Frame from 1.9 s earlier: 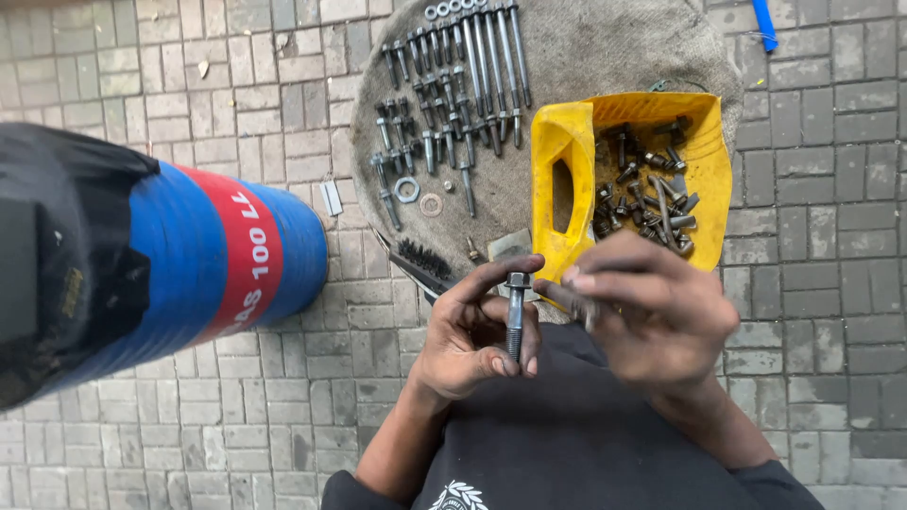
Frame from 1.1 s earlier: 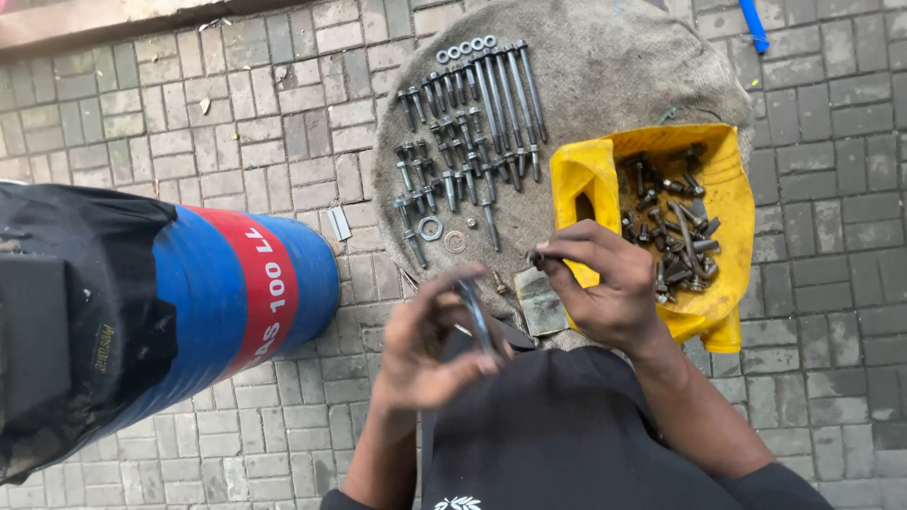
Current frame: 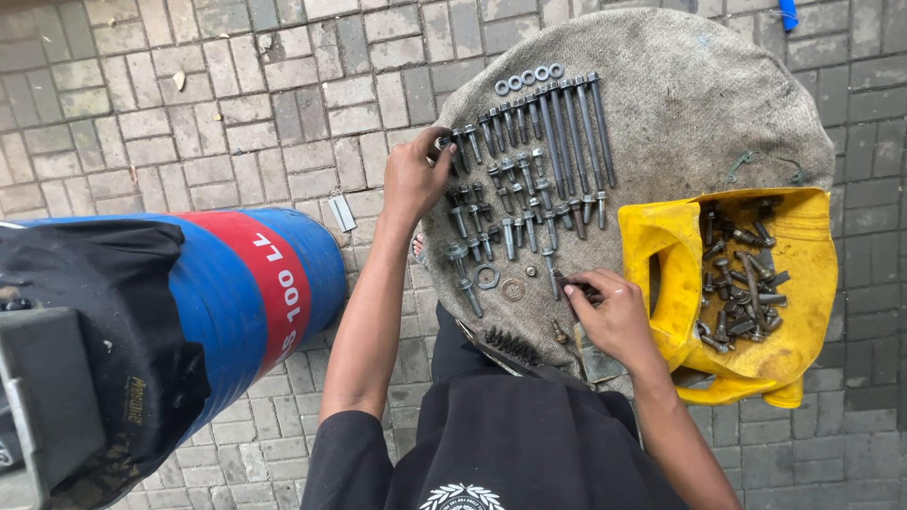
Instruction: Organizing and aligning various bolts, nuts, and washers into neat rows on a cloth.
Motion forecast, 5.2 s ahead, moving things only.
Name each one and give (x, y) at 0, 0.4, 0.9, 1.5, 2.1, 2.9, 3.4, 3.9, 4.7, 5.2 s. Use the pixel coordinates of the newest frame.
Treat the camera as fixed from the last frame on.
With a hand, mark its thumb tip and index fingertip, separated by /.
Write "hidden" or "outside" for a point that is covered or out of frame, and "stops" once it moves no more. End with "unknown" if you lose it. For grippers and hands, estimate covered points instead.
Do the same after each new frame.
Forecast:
slim reddish-handled tool: (572, 289) (569, 268) hidden hidden hidden hidden hidden hidden hidden hidden
left hand: (457, 152)/(454, 137) (445, 142)/(446, 131) (453, 149)/(455, 142) (445, 134)/(443, 122) (437, 144)/(436, 136) (447, 148)/(443, 138) (446, 136)/(446, 120) (463, 124)/(459, 117) (465, 123)/(462, 115) (466, 118)/(464, 100)
right hand: (572, 287)/(566, 281) (562, 274)/(568, 264) (452, 182)/(455, 158) (471, 136)/(461, 119) (462, 139)/(458, 135) (478, 130)/(475, 109) (469, 122)/(472, 107) (472, 148)/(482, 143) (471, 146)/(476, 145) (506, 115)/(503, 110)

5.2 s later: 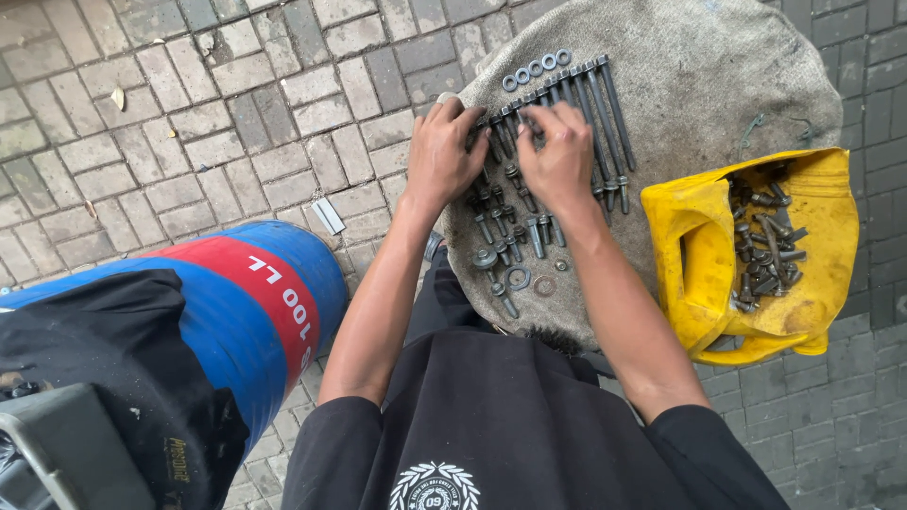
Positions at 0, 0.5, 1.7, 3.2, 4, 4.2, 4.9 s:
left hand: (486, 132)/(482, 114) (497, 124)/(495, 109) (497, 128)/(494, 121) (468, 155)/(460, 149) (476, 245)/(474, 228) (495, 275)/(492, 261) (546, 347)/(537, 333)
right hand: (527, 123)/(522, 117) (534, 106)/(514, 97) (518, 145)/(525, 142) (479, 163)/(488, 164) (602, 299)/(608, 296) (593, 333)/(601, 307) (607, 307)/(608, 292)

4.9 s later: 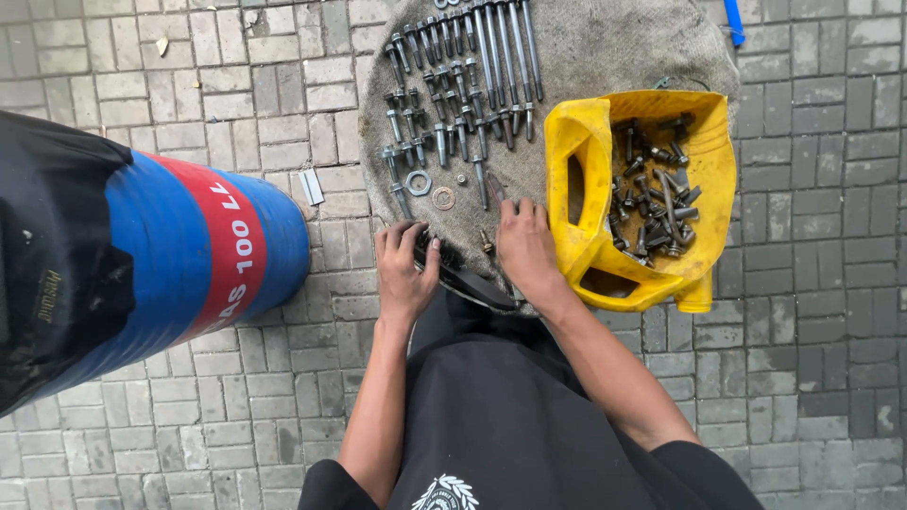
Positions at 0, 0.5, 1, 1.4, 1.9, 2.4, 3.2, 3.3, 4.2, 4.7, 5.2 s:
slim reddish-handled tool: (500, 195) (516, 212) (532, 228) (544, 241) stops
left hand: (434, 240)/(426, 226) (424, 226)/(420, 218) (429, 174)/(427, 168) (439, 124)/(438, 116) (466, 98)/(465, 86) (452, 76)/(449, 76) (434, 146)/(432, 143) (431, 146)/(431, 144) (431, 150)/(432, 148) (438, 154)/(441, 153) (443, 158)/(447, 157)
right hand: (504, 224)/(506, 210) (532, 243)/(530, 227) (500, 196)/(506, 192) (475, 121)/(473, 107) (479, 123)/(481, 115) (477, 93)/(478, 91) (465, 88)/(469, 87) (466, 89)/(470, 87) (471, 137)/(467, 133) stops

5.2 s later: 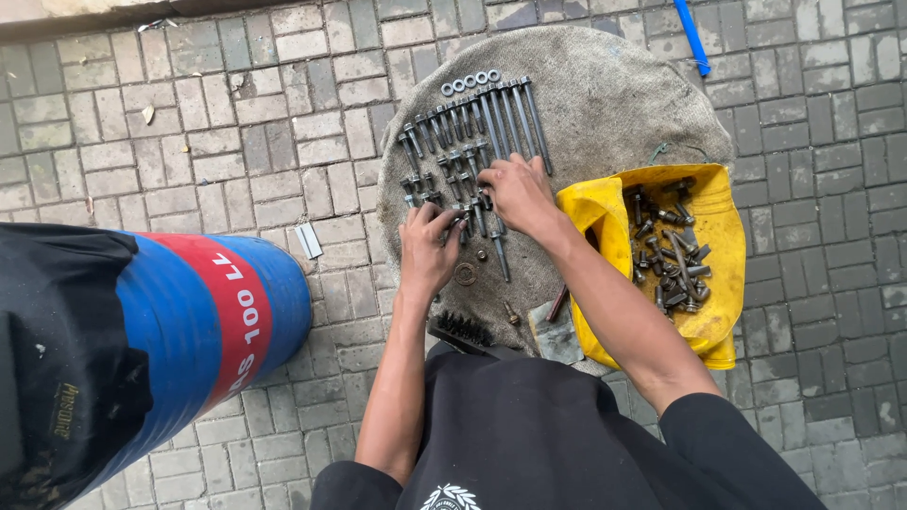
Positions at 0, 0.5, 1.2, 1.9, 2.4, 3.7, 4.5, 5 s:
short dark bolt: hidden hidden hidden hidden (532, 182) (519, 250) (474, 286) (473, 285)
left hand: (459, 220)/(462, 218) (477, 195)/(479, 192) (435, 178)/(440, 173) (438, 191)/(439, 188) (452, 191)/(449, 180) (441, 183)/(441, 180) (466, 276)/(461, 269) (420, 266)/(423, 263)
right hand: (488, 190)/(485, 186) (489, 203)/(487, 187) (498, 183)/(503, 177) (492, 185)/(499, 181) (512, 182)/(517, 178) (510, 261)/(510, 258) (481, 229)/(483, 227) (464, 231)/(472, 236)

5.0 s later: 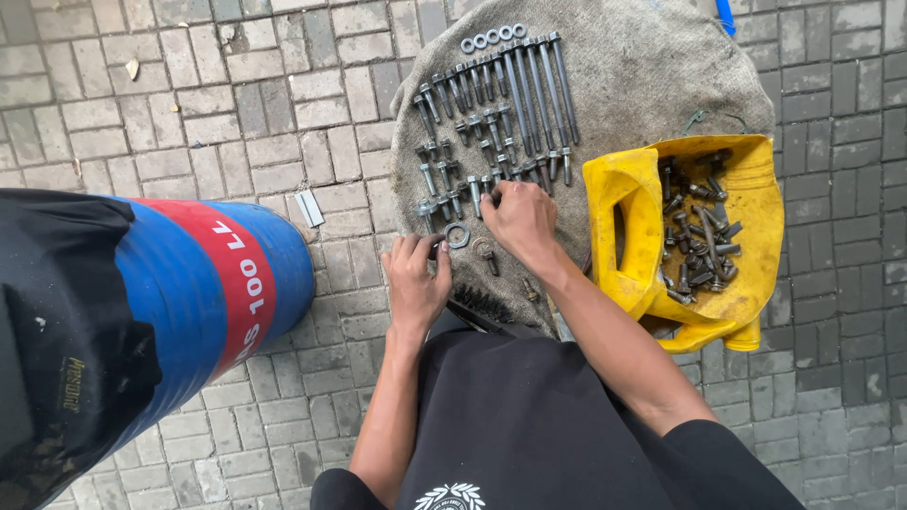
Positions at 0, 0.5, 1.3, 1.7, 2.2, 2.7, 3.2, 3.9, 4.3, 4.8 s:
left hand: (441, 244)/(444, 241) (435, 213)/(438, 209) (436, 175)/(434, 171) (450, 157)/(446, 153) (467, 156)/(462, 150) (468, 157)/(461, 149) (453, 191)/(448, 183) (422, 221)/(421, 208) (422, 222)/(423, 213) (439, 211)/(434, 197)
right hand: (484, 206)/(492, 211) (486, 203)/(490, 209) (496, 201)/(499, 202) (501, 203)/(505, 206) (499, 208)/(508, 205) (498, 207)/(509, 204) (509, 211)/(510, 216) (517, 275)/(528, 277) (489, 227)/(495, 230) (485, 212)/(492, 217)

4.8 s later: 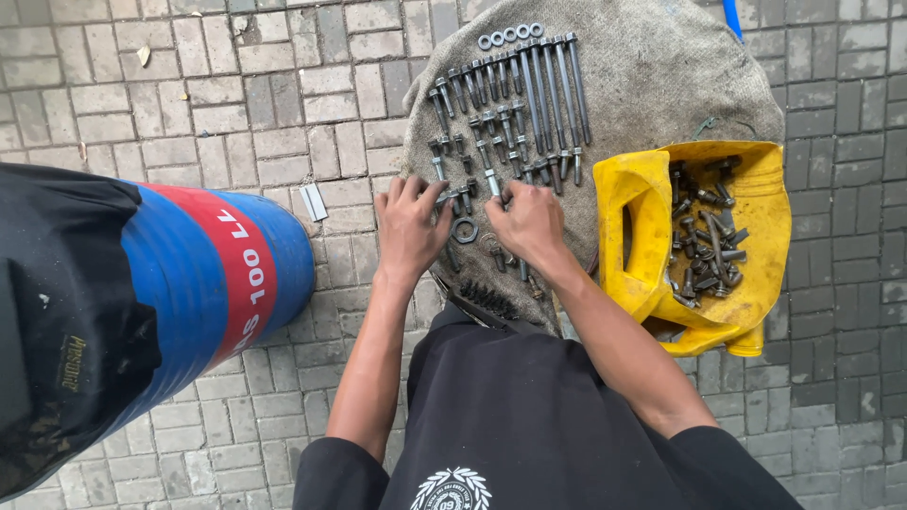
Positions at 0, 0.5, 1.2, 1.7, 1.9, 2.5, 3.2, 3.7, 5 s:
thick silver bolt: (495, 187) (491, 237) stops
left hand: (451, 202)/(446, 188) (470, 200)/(462, 188) (433, 173)/(428, 162) (434, 168)/(431, 158) (437, 166)/(432, 155) (429, 166)/(428, 159) (475, 253)/(472, 248) (495, 269)/(491, 256) (496, 207)/(489, 184)
right hand: (496, 205)/(502, 211) (508, 254)/(509, 246) (472, 191)/(478, 181) (451, 179)/(457, 170) (453, 181)/(457, 173) (531, 178)/(525, 165) (531, 261)/(521, 246) (520, 265)/(515, 252) (536, 261)/(534, 253)

